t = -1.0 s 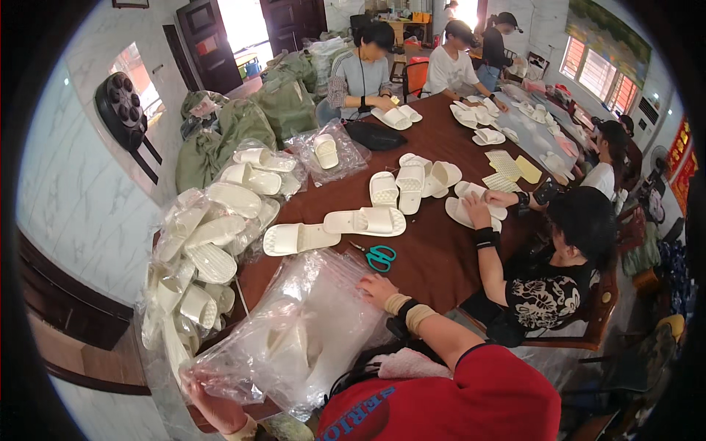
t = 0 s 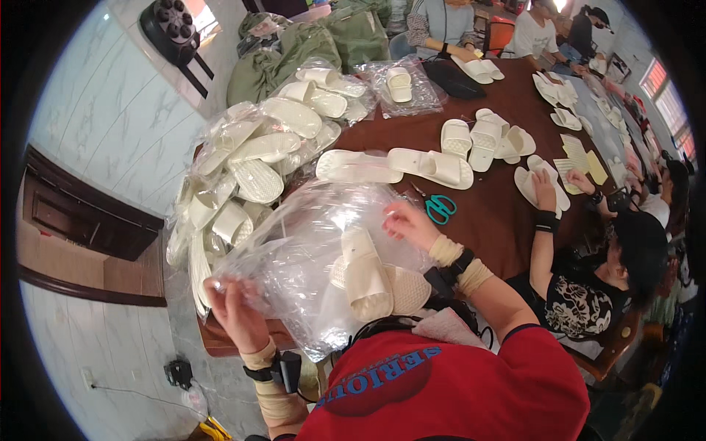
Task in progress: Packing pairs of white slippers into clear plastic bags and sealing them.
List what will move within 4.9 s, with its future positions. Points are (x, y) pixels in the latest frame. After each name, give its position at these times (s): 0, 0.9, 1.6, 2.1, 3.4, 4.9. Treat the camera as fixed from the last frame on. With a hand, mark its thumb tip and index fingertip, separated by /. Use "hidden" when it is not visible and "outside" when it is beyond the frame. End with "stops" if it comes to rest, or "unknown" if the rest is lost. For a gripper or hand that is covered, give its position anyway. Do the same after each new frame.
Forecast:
clear plastic bag: (309, 256) (344, 272) (345, 257) (336, 265) (320, 234) (342, 259)
pair of white slippers: (373, 281) (368, 236) (436, 125) (436, 125) (436, 125) hidden
left hand: (232, 286)/(223, 282) (297, 310)/(299, 308) (300, 308)/(298, 303) (308, 315)/(307, 305) (214, 291)/(219, 286) (323, 325)/(314, 306)
right hand: (391, 223)/(384, 208) (400, 232)/(394, 228) (375, 220)/(375, 198) (387, 242)/(383, 230) (404, 193)/(403, 187) (380, 292)/(361, 274)

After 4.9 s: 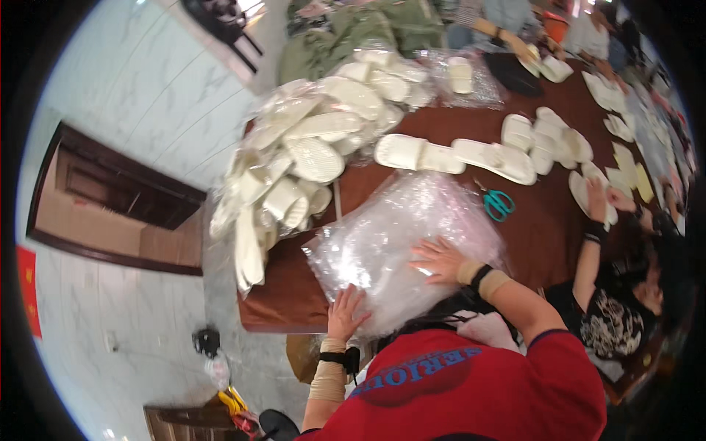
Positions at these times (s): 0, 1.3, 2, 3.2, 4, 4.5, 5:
pair of white slippers: hidden (394, 251) (397, 251) (397, 259) (408, 264) (460, 204) (491, 156)
left hand: (367, 313)/(361, 293) (329, 267)/(312, 253) (364, 288)/(345, 273) (362, 291)/(349, 275) (363, 287)/(353, 271) (362, 290)/(350, 274) (355, 297)/(347, 282)
right hand: (429, 284)/(412, 265) (421, 283)/(412, 259) (435, 226)/(437, 219) (419, 220)/(424, 210) (435, 239)/(437, 238) (487, 179)/(491, 180) (494, 153)/(470, 136)

